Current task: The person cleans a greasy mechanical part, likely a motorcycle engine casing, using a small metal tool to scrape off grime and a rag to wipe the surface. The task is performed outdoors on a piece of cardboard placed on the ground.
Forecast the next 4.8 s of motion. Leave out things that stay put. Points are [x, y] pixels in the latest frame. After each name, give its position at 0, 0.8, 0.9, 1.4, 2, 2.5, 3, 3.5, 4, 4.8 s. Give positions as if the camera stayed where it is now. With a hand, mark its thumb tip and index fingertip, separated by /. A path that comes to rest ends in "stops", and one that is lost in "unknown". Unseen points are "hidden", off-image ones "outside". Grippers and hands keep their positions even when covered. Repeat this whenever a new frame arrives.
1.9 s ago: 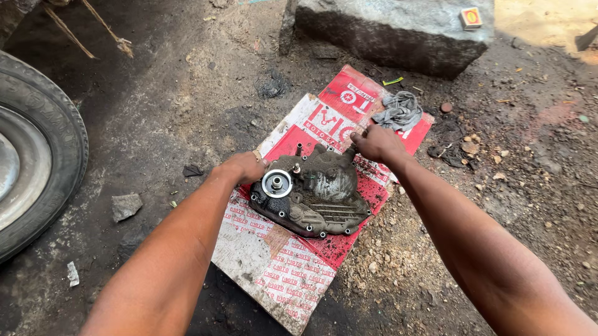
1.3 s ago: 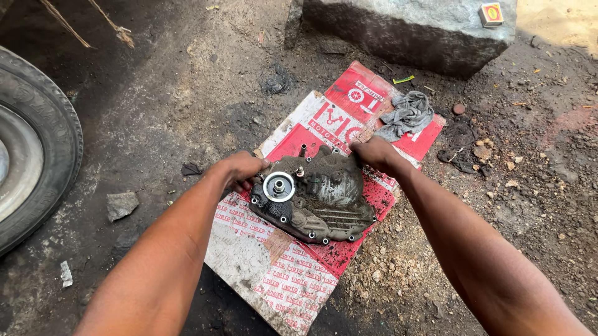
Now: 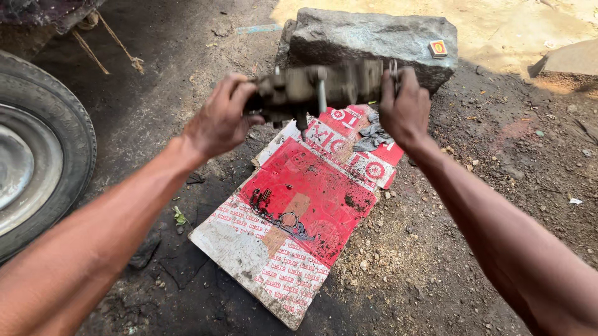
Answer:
greasy metal engine casing: [316, 89] [311, 143] [319, 136] [325, 162] [309, 189] [343, 197] [332, 185] [344, 167] [353, 167] [357, 163]
flat metal scraper blade: hidden hidden hidden hidden hidden hidden [420, 173] [417, 147] [402, 113] [412, 109]
left hand: [264, 120]/[254, 93] [262, 171]/[262, 148] [267, 165]/[267, 146] [273, 183]/[278, 166] [255, 211]/[252, 170] [384, 187]/[351, 140] [363, 161]/[329, 150] [322, 197]/[318, 140] [336, 198]/[333, 145] [336, 194]/[329, 151]
right hand: [386, 74]/[391, 88] [364, 132]/[367, 126] [376, 125]/[378, 123] [376, 155]/[383, 154] [334, 146]/[350, 146] [385, 132]/[398, 136] [419, 178]/[418, 161] [419, 152]/[417, 139] [392, 114]/[396, 120] [402, 110]/[402, 120]

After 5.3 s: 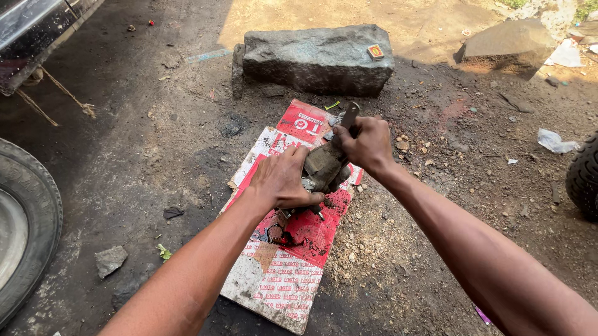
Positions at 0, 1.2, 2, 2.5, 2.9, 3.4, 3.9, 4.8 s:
flat metal scraper blade: [347, 121] [354, 123] [358, 122] [364, 116] [350, 126] [357, 125] [374, 116] [366, 121]
right hand: [337, 127]/[341, 130] [342, 128]/[345, 137] [345, 127]/[349, 136] [352, 117]/[352, 129] [342, 135]/[343, 146] [344, 129]/[349, 141] [361, 118]/[360, 129] [354, 126]/[354, 138]

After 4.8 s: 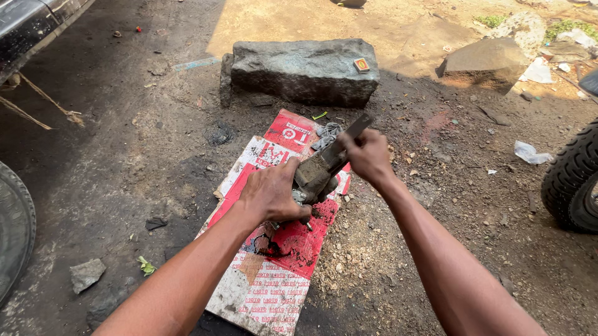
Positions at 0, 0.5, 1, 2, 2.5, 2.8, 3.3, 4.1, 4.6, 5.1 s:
flat metal scraper blade: [353, 132] [371, 129] [356, 143] [359, 123] [374, 116] [368, 111] [362, 119] [340, 142] [340, 142] [328, 143]
left hand: [307, 208]/[292, 172] [309, 205]/[292, 171] [311, 204]/[293, 169] [312, 206]/[295, 170] [309, 207]/[292, 170] [314, 207]/[295, 171] [310, 206]/[294, 168] [312, 208]/[292, 168] [312, 208]/[290, 170] [317, 202]/[292, 172]
right hand: [342, 136]/[342, 147] [359, 130]/[356, 143] [344, 148]/[347, 161] [345, 130]/[345, 141] [359, 123]/[359, 138] [351, 117]/[352, 130] [345, 129]/[349, 142] [321, 152]/[329, 165] [327, 149]/[332, 160] [314, 155]/[317, 163]

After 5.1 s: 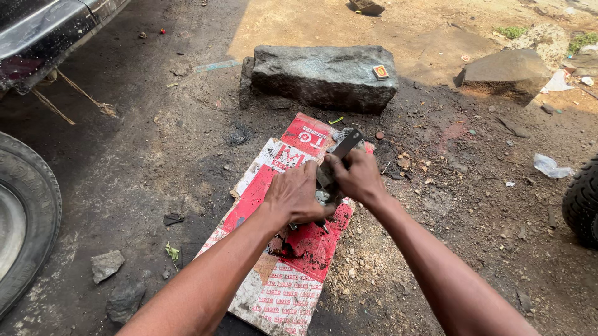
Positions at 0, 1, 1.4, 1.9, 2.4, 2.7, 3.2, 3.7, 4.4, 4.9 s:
flat metal scraper blade: [344, 147] [342, 146] [352, 142] [350, 142] [346, 143] [355, 145] stops
right hand: [330, 159]/[333, 167] [329, 156]/[336, 167] [334, 149]/[331, 157] [331, 148]/[331, 157] [330, 154]/[330, 167] [336, 154]/[337, 168] [344, 151]/[356, 165] [344, 150]/[356, 157] [342, 152]/[347, 162] [342, 153]/[349, 163]

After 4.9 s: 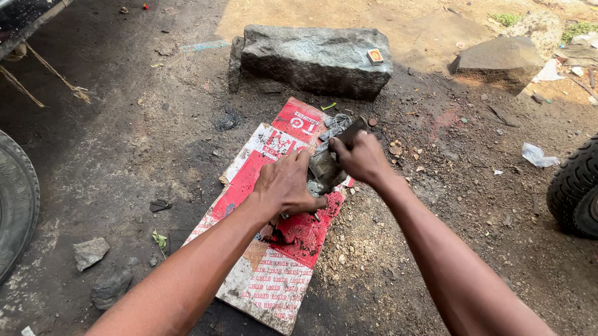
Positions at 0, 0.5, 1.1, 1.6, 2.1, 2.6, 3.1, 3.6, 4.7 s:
flat metal scraper blade: [349, 134] [353, 130] [341, 132] [341, 133] [362, 127] [351, 133] [352, 145] [351, 141] [342, 135]
right hand: [333, 140]/[341, 151] [335, 139]/[343, 149] [327, 142]/[336, 153] [329, 143]/[342, 152] [343, 134]/[355, 144] [335, 138]/[344, 147] [332, 154]/[339, 170] [335, 151]/[338, 166] [329, 146]/[337, 159]

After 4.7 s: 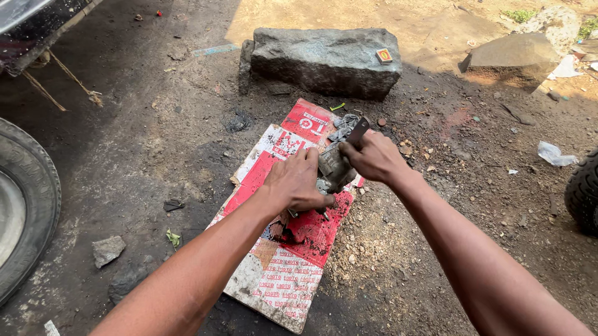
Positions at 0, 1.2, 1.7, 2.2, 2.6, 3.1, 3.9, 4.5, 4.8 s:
greasy metal engine casing: [334, 168] [335, 164] [334, 166] [334, 163] [334, 164] [339, 155] [322, 161] [339, 177] [350, 169]
flat metal scraper blade: [356, 133] [382, 140] [383, 140] [382, 143] [386, 143] [391, 141] [386, 184] stops
crumpled grey rag: [344, 125] [344, 125] [344, 125] [344, 125] [344, 125] [344, 125] [344, 125] [386, 126] [409, 127]
left hand: [331, 200]/[308, 161] [330, 199]/[306, 161] [332, 198]/[309, 161] [331, 196]/[307, 160] [328, 198]/[304, 160] [338, 183]/[313, 144] [313, 180]/[288, 138] [327, 205]/[303, 164] [342, 192]/[319, 153]
right hand: [342, 145]/[350, 157] [346, 153]/[344, 167] [353, 149]/[363, 163] [347, 154]/[353, 175] [364, 157]/[374, 162] [375, 171]/[382, 174] [363, 173]/[362, 166] [371, 170]/[370, 160] [395, 137]/[402, 113]

